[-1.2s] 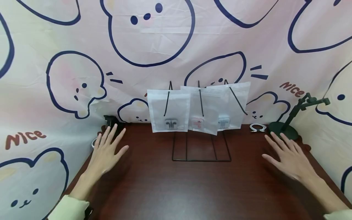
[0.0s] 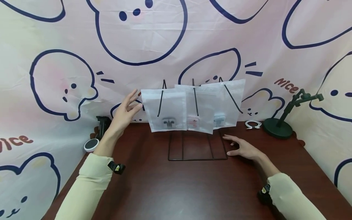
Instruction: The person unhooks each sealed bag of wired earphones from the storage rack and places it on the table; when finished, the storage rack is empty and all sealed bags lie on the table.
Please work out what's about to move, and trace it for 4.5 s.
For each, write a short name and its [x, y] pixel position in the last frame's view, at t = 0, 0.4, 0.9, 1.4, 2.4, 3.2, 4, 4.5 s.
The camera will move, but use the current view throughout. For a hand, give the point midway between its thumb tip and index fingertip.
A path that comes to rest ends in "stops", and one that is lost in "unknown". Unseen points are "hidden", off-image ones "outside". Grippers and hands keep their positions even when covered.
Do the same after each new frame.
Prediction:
sealed bag with white earphones: [166, 110] [164, 110] [163, 113] [160, 120] [155, 140] [139, 145] [140, 144] [144, 142]
left hand: [136, 97] [139, 94] [141, 99] [139, 103] [132, 116] [113, 124] [120, 124] [126, 121]

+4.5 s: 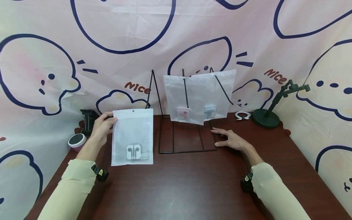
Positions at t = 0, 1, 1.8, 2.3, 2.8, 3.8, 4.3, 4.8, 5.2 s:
sealed bag with white earphones: [133, 137] [136, 137] [141, 140] [146, 145] stops
sealed bag with pink earphones: [185, 100] [185, 100] [185, 100] [185, 100] [185, 100] [185, 103] [188, 115] [189, 131] [188, 139]
left hand: [113, 115] [119, 117] [123, 118] [130, 103] [150, 94] [162, 88] [164, 95] [164, 108] [163, 116]

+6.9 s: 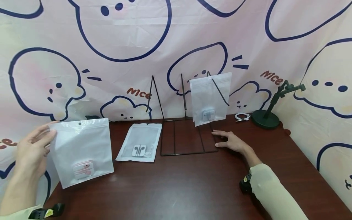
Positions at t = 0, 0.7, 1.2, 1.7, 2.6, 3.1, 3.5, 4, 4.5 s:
sealed bag with pink earphones: [82, 152] [103, 150] [111, 153] [113, 154] [109, 156] stops
left hand: [54, 126] [82, 123] [93, 130] [100, 132] [135, 122] [155, 132] [157, 137] [159, 141] [159, 141]

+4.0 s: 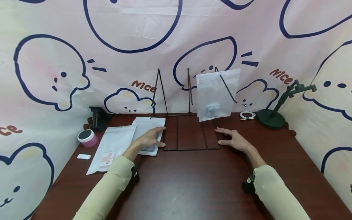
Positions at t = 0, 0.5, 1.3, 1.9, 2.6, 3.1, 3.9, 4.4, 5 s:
sealed bag with blue earphones: [217, 95] [217, 95] [217, 95] [218, 97] [223, 110] [231, 120] [241, 140] [250, 141] [247, 143]
right hand: [214, 136] [220, 129] [235, 83] [235, 82] [239, 86] [248, 95] [259, 113] [267, 117] [260, 115]

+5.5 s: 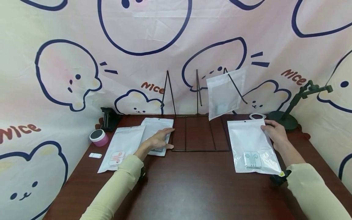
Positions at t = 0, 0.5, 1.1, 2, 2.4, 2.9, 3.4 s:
sealed bag with green earphones: [225, 94] [225, 94] [225, 94] [226, 96] [230, 98] [235, 112] [243, 122]
right hand: [261, 122] [257, 126] [255, 120] [241, 79] [242, 81] [249, 90] [256, 97]

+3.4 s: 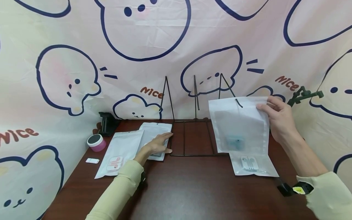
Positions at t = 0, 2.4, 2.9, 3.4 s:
sealed bag with green earphones: [240, 125] hidden [295, 158] [293, 159]

